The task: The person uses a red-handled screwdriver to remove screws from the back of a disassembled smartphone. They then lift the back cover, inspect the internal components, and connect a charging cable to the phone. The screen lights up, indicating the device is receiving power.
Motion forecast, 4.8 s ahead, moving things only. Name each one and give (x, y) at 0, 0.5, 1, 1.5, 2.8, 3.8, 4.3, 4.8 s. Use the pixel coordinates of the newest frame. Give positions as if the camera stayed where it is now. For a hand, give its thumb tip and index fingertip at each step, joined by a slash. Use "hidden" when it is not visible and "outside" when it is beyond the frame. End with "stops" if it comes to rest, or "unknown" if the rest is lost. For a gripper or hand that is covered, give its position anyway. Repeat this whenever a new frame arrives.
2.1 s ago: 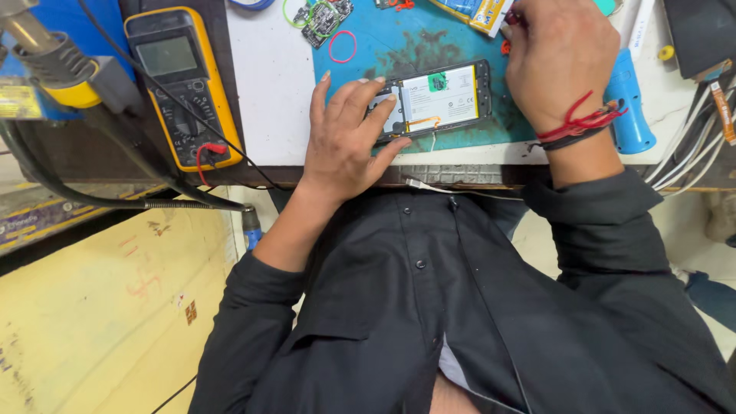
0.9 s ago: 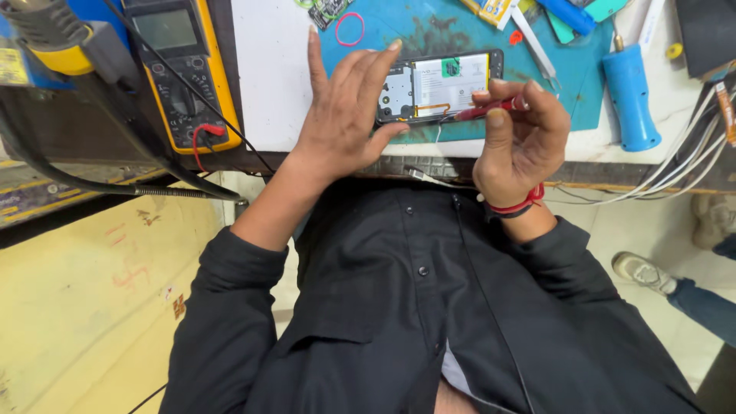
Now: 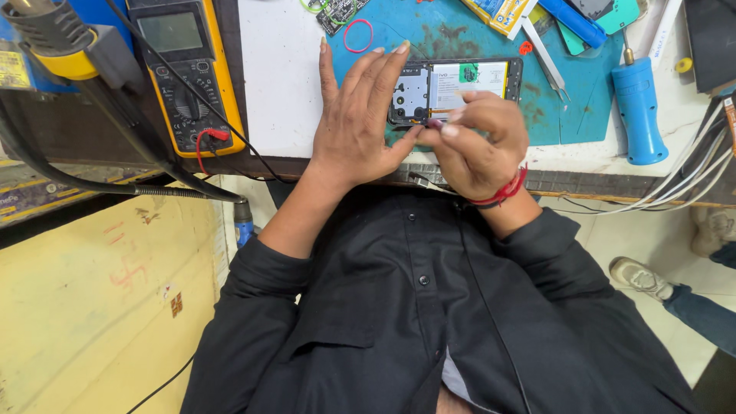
red-handled screwdriver: (437, 124) (420, 114) (433, 106) (427, 114) (487, 62) (451, 53) (439, 45) (438, 48)
left hand: (422, 129)/(398, 44) (419, 130)/(398, 44) (419, 130)/(398, 45) (420, 131)/(400, 45) (403, 107)/(403, 97) (401, 85)/(400, 66) (382, 54)/(386, 36) (392, 41)/(405, 13)
right hand: (426, 133)/(448, 129) (423, 114)/(422, 107) (439, 103)/(442, 88) (431, 112)/(432, 105) (502, 67)/(538, 33) (452, 54)/(466, 31) (442, 46)/(449, 20) (453, 46)/(446, 24)

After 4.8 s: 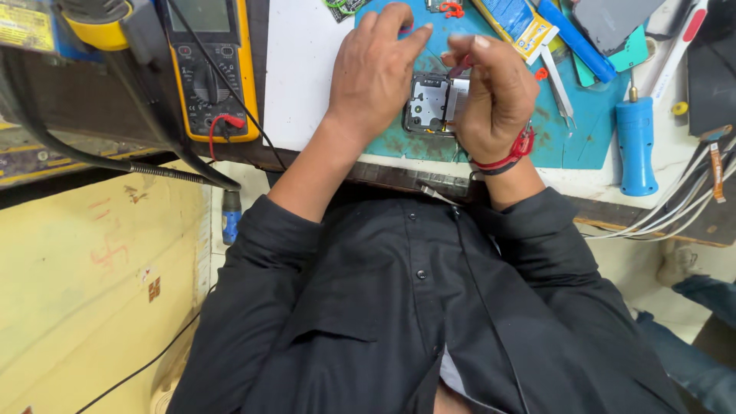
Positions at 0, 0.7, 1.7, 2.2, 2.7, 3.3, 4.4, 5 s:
red-handled screwdriver: (462, 64) (470, 54) (494, 125) (502, 78) (463, 64) (434, 77) (418, 65) (434, 52)
left hand: (413, 51)/(429, 25) (434, 147)/(424, 37) (430, 144)/(425, 45) (440, 142)/(430, 47) (408, 42)/(413, 19) (429, 144)/(408, 37) (427, 149)/(392, 27) (429, 149)/(394, 27)
right hand: (475, 64)/(473, 43) (462, 60)/(479, 29) (495, 119)/(529, 83) (514, 85)/(558, 54) (478, 71)/(512, 37) (434, 79)/(442, 67) (420, 60)/(411, 42) (442, 53)/(442, 24)

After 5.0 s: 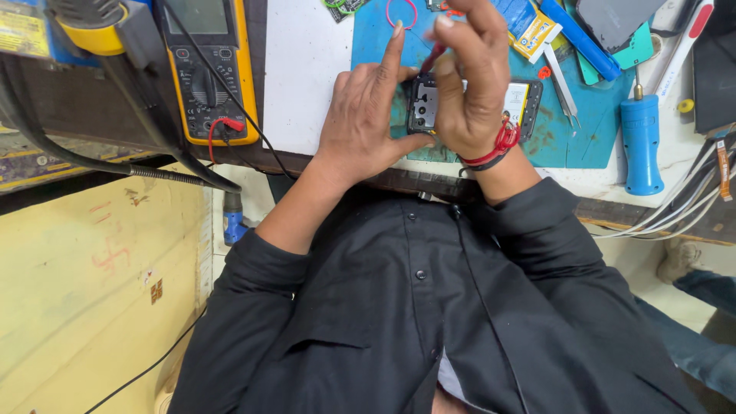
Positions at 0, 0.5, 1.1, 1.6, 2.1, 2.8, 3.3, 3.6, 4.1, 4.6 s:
red-handled screwdriver: (435, 52) (437, 42) (452, 80) (439, 86) (411, 90) (410, 85) (413, 88) (422, 79) (472, 93) (440, 110)
left hand: (430, 149)/(394, 27) (435, 151)/(397, 30) (392, 73)/(403, 11) (419, 144)/(417, 46) (413, 136)/(403, 37) (413, 139)/(399, 36) (415, 143)/(400, 36) (416, 139)/(404, 31) (411, 55)/(416, 32) (411, 147)/(417, 55)
right hand: (444, 52)/(443, 24) (443, 50)/(453, 10) (458, 85)/(484, 54) (448, 91)/(459, 69) (402, 100)/(411, 77) (410, 90)/(413, 70) (419, 89)/(414, 76) (424, 91)/(433, 63) (485, 96)/(526, 65) (444, 114)/(468, 87)

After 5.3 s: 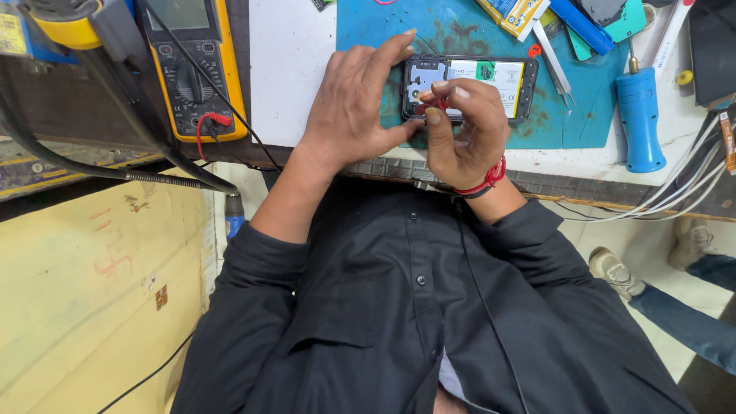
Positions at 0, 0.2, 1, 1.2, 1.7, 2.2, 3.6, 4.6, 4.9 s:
red-handled screwdriver: (436, 103) (434, 102) (405, 103) (405, 103) (407, 102) (409, 101) (439, 105) (416, 125) (415, 110)
left hand: (414, 126)/(409, 33) (417, 125)/(409, 31) (400, 117)/(406, 29) (394, 119)/(404, 32) (397, 114)/(406, 31) (405, 118)/(407, 31) (407, 95)/(405, 86) (406, 95)/(404, 86) (394, 63)/(398, 52)
right hand: (435, 108)/(455, 91) (432, 104)/(449, 89) (393, 116)/(396, 107) (392, 119)/(392, 106) (391, 116)/(399, 99) (410, 108)/(402, 96) (441, 106)/(455, 92) (406, 132)/(412, 132) (417, 115)/(421, 108)

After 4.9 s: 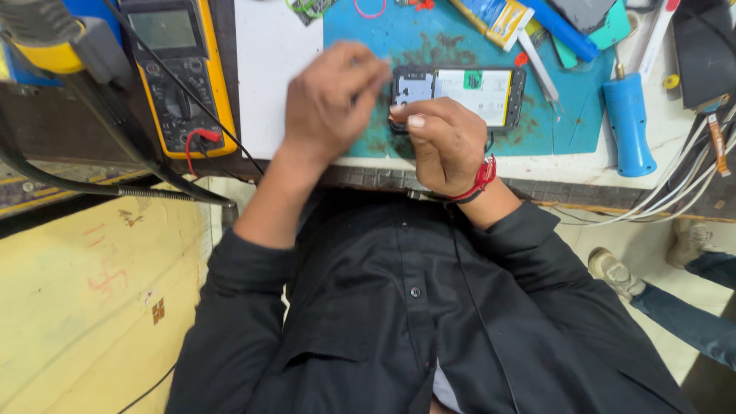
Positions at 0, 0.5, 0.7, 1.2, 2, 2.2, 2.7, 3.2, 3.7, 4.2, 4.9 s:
red-handled screwdriver: (404, 122) (402, 120) (396, 126) (403, 119) (413, 110) (436, 102) (463, 113) (460, 108) (487, 82) (462, 87) (443, 85)
left hand: (382, 75)/(385, 64) (377, 137)/(388, 68) (396, 130)/(396, 48) (401, 134)/(398, 52) (402, 138)/(397, 56) (403, 140)/(403, 72) (398, 116)/(396, 106) (398, 111)/(396, 103) (379, 61)/(381, 6) (417, 143)/(406, 43) (416, 138)/(407, 46)
right hand: (406, 126)/(409, 120) (400, 121)/(400, 119) (394, 132)/(392, 132) (413, 120)/(403, 114) (421, 115)/(421, 95) (441, 106)/(470, 69) (465, 121)/(495, 95) (465, 117)/(496, 92) (494, 86)/(532, 61) (466, 89)/(496, 65) (434, 89)/(453, 67)

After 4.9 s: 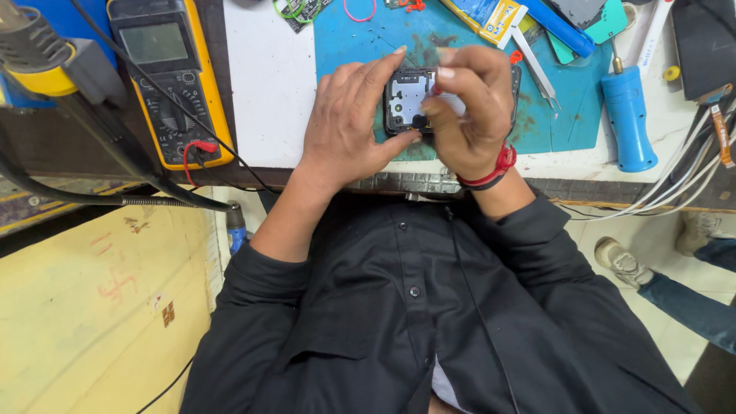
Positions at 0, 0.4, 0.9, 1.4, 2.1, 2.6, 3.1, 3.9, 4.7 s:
red-handled screwdriver: (436, 89) (434, 88) (434, 85) (455, 79) (582, 48) (511, 74) (499, 70) (489, 62) (499, 50)
opened black smartphone: (452, 100) (452, 100) (452, 100) (452, 102) (453, 100) (411, 111) stops
left hand: (413, 140)/(399, 49) (412, 141)/(398, 48) (413, 140)/(399, 50) (416, 142)/(402, 59) (445, 143)/(442, 43) (411, 148)/(398, 82) (448, 147)/(447, 110) stops
right hand: (428, 93)/(445, 71) (443, 88)/(442, 65) (431, 89)/(439, 67) (465, 79)/(501, 41) (586, 53)/(648, 30) (514, 78)/(567, 46) (504, 72)/(544, 48) (494, 59)/(502, 37) (490, 56)/(510, 26)

